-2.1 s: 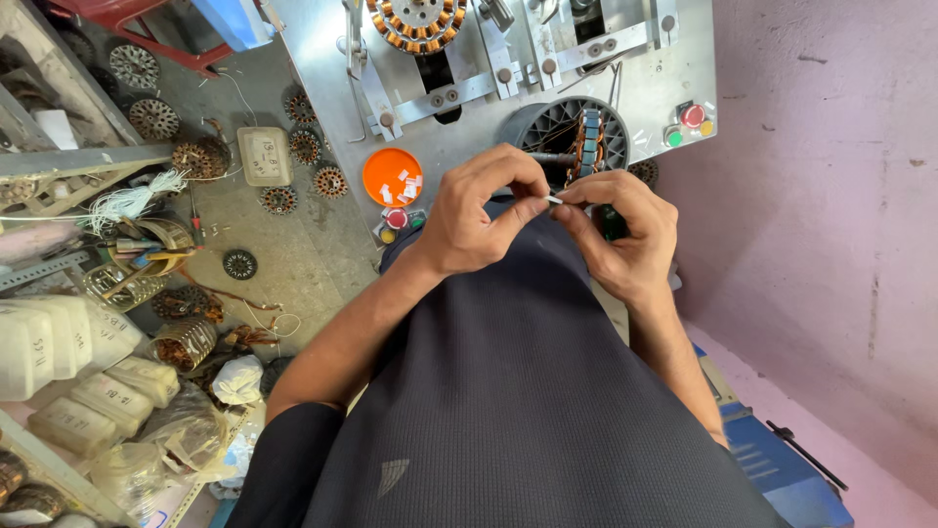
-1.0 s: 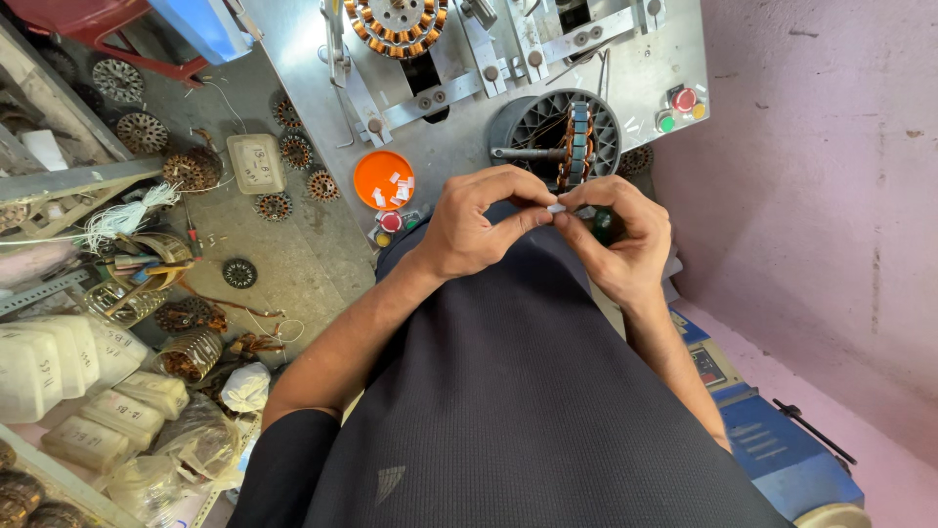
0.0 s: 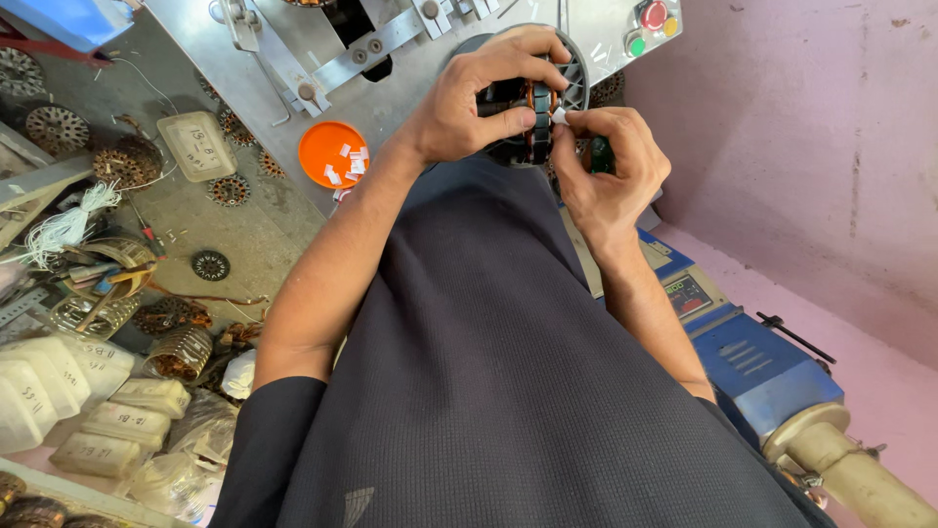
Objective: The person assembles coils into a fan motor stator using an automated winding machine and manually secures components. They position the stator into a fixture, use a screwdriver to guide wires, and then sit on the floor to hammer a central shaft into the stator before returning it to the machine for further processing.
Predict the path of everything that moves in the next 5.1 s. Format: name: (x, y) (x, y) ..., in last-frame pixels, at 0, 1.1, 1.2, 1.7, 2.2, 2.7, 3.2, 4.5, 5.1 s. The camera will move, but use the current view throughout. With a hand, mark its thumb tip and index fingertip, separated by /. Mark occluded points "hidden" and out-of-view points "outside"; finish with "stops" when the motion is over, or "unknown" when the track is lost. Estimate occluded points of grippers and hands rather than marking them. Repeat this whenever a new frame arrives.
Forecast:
copper-wound stator with shaft: (539, 117) (534, 115) (535, 113) (529, 113) (522, 115) (520, 109) (520, 98) stops
green-handled screwdriver: (599, 153) (594, 101) (605, 100) (589, 83) (579, 89) (570, 96) (632, 100) (654, 86) (654, 104)
left hand: (529, 123)/(552, 86) (530, 113)/(549, 79) (524, 125)/(550, 76) (517, 143)/(539, 72) (507, 146)/(528, 80) (500, 126)/(522, 74) (366, 51)/(289, 38) (491, 70)/outside (555, 160)/(548, 7)
right hand: (564, 125)/(576, 120) (553, 124)/(561, 106) (551, 122)/(557, 104) (543, 124)/(549, 105) (535, 127)/(548, 106) (528, 124)/(545, 100) (633, 93)/(666, 35) (629, 89)/(709, 51) (613, 104)/(724, 73)

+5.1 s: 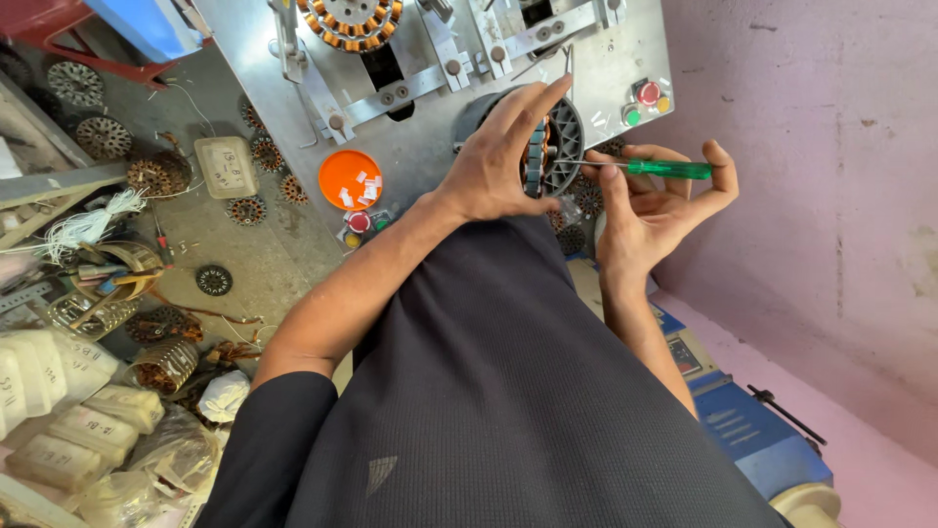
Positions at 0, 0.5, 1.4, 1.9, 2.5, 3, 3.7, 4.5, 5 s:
green-handled screwdriver: (646, 167) (613, 195) (630, 162) (641, 131) (600, 166) (668, 141) (639, 149) (453, 212) (446, 230)
small white insulation strip: hidden hidden hidden hidden hidden hidden hidden (381, 205) (393, 225)
left hand: (558, 209)/(560, 80) (536, 152)/(557, 84) (539, 159)/(564, 128) (544, 153)/(563, 131) (543, 147)/(564, 125) (369, 176)/(362, 168) (354, 186)/(365, 175) (366, 200)/(371, 192) (386, 233)/(376, 227)
right hand: (611, 163)/(706, 147) (580, 179)/(654, 195) (600, 153)/(659, 151) (601, 134)/(673, 96) (578, 156)/(601, 152) (636, 135)/(711, 112) (603, 147)/(671, 117) (388, 214)/(389, 198) (411, 223)/(405, 212)

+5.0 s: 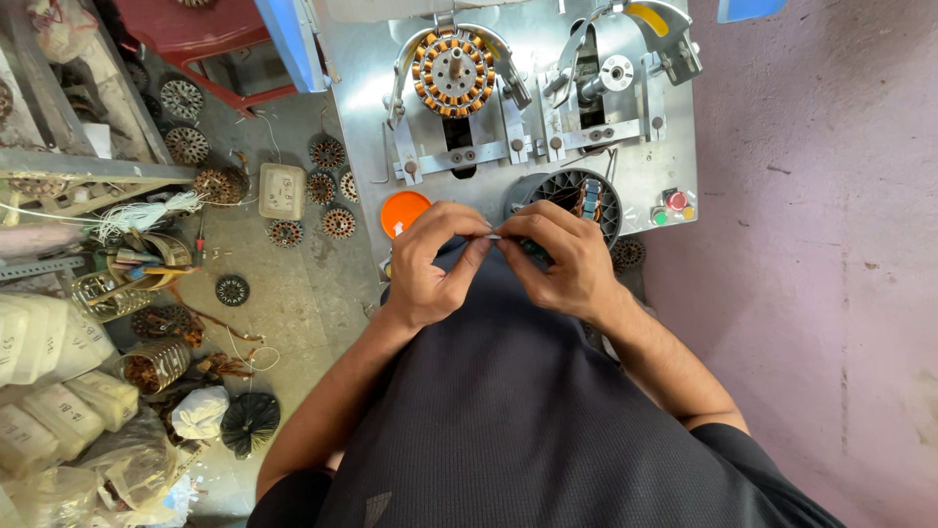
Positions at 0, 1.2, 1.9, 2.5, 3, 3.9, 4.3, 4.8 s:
copper-wound stator with shaft: (589, 201) (589, 201) (622, 217) (617, 212) (613, 209) (608, 214) stops
green-handled screwdriver: (533, 251) (608, 291) (633, 282) (629, 276) (623, 270) (639, 263) (627, 258) (660, 242)
small white insulation strip: (492, 236) (591, 249) (631, 229) (623, 222) (618, 222) hidden hidden (613, 224)
left hand: (485, 241)/(481, 233) (583, 249)/(583, 241) (606, 219)/(635, 207) (611, 221)/(630, 206) (608, 221)/(625, 204) (598, 229)/(625, 202) stops
right hand: (503, 240)/(505, 228) (593, 254)/(606, 248) (631, 235)/(646, 234) (626, 232)/(631, 223) (619, 233)/(625, 221) (621, 229)/(620, 218) (617, 230)/(618, 215) (616, 229)/(624, 220)

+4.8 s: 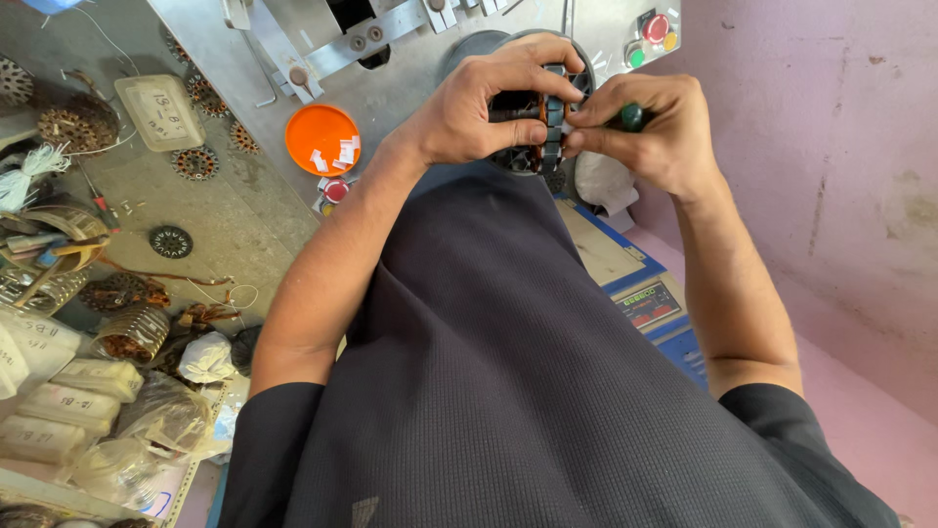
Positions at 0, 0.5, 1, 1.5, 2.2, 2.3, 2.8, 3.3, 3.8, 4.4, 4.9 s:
copper-wound stator with shaft: (553, 125) (553, 122) (555, 123) (567, 101) (593, 89) (598, 89) (569, 89) (531, 106) (583, 121) (578, 160) (522, 181)
green-handled screwdriver: (629, 117) (631, 95) (621, 104) (641, 84) (674, 7) outside outside stops
left hand: (545, 141)/(574, 97) (544, 151)/(577, 86) (533, 138)/(576, 72) (546, 109)/(547, 63) (517, 106)/(521, 80) (519, 113)/(519, 87) (501, 171)/(491, 160) (504, 179)/(496, 140) (537, 195)/(545, 167) (546, 191)/(610, 151) (477, 371)/(352, 341)
right hand: (572, 135)/(581, 121) (565, 122)/(581, 106) (571, 125)/(592, 84) (634, 96)/(653, 61) (692, 19)/outside outside (642, 47)/(662, 0) (553, 144)/(558, 79) (680, 136)/(566, 58) (667, 125)/(579, 99) (608, 146)/(511, 136)

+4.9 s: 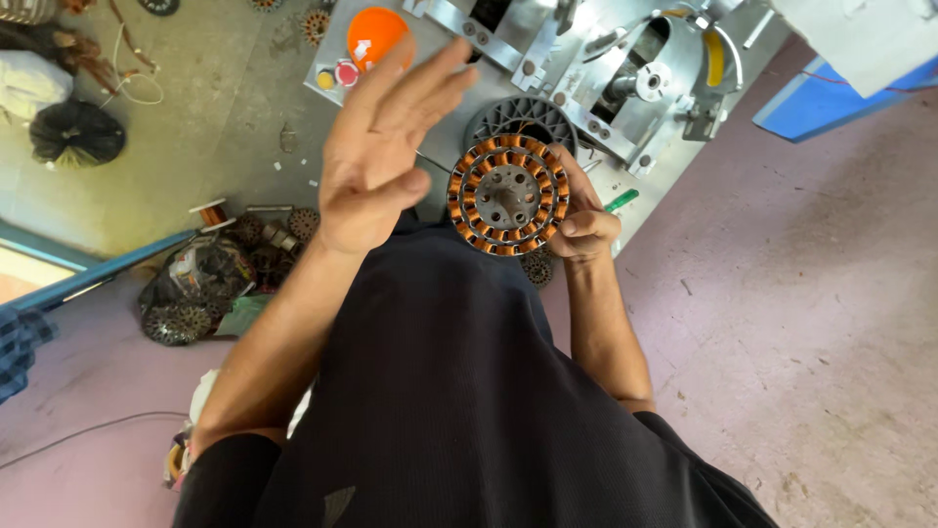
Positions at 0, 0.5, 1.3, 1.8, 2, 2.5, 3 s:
copper-wound stator with shaft: (507, 195) (304, 173) (96, 106) (68, 73) (98, 80) (88, 47) (113, 12)
left hand: (418, 189)/(405, 59) (309, 208)/(276, 148) (60, 82)/(26, 46) (67, 61)/(21, 42) (96, 64)/(58, 56) (104, 41)/(70, 20) (123, 12)/outside
right hand: (570, 228)/(538, 162) (366, 194)/(329, 140) (136, 109)/(127, 75) (109, 62)/(117, 40) (166, 52)/(184, 37) outside outside

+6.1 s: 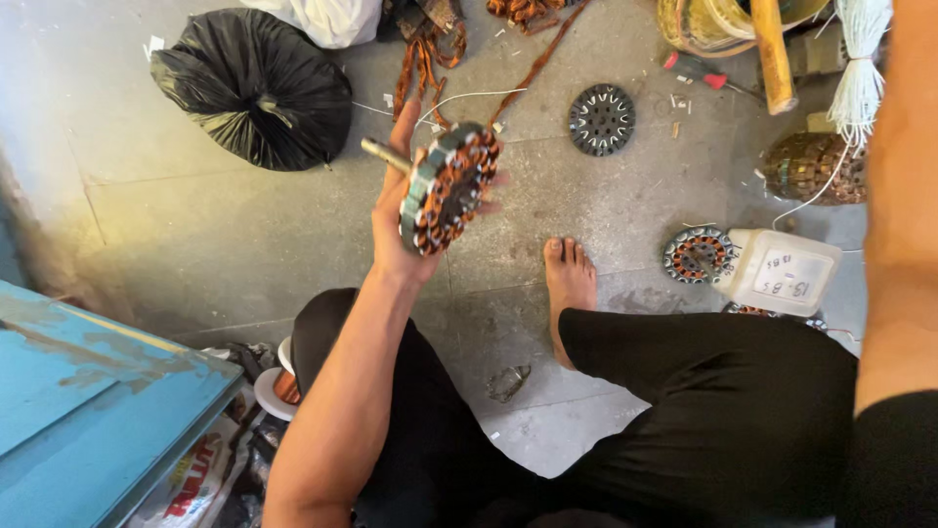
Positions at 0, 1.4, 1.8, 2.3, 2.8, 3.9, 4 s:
copper-wound stator with shaft: (448, 188) (487, 152) (489, 166) (510, 165) (521, 159) (519, 157) (522, 150)
blue hammer with wooden handle: (772, 51) (772, 51) (772, 51) (716, 102) (670, 144) (676, 202) (683, 215)
left hand: (415, 150)/(412, 96) (496, 189)/(461, 155) (505, 216)/(505, 142) (510, 217)/(509, 116) (522, 210)/(517, 113) stops
right hand: (648, 24)/outside (487, 153)/(484, 126) (481, 168)/(478, 136) unknown

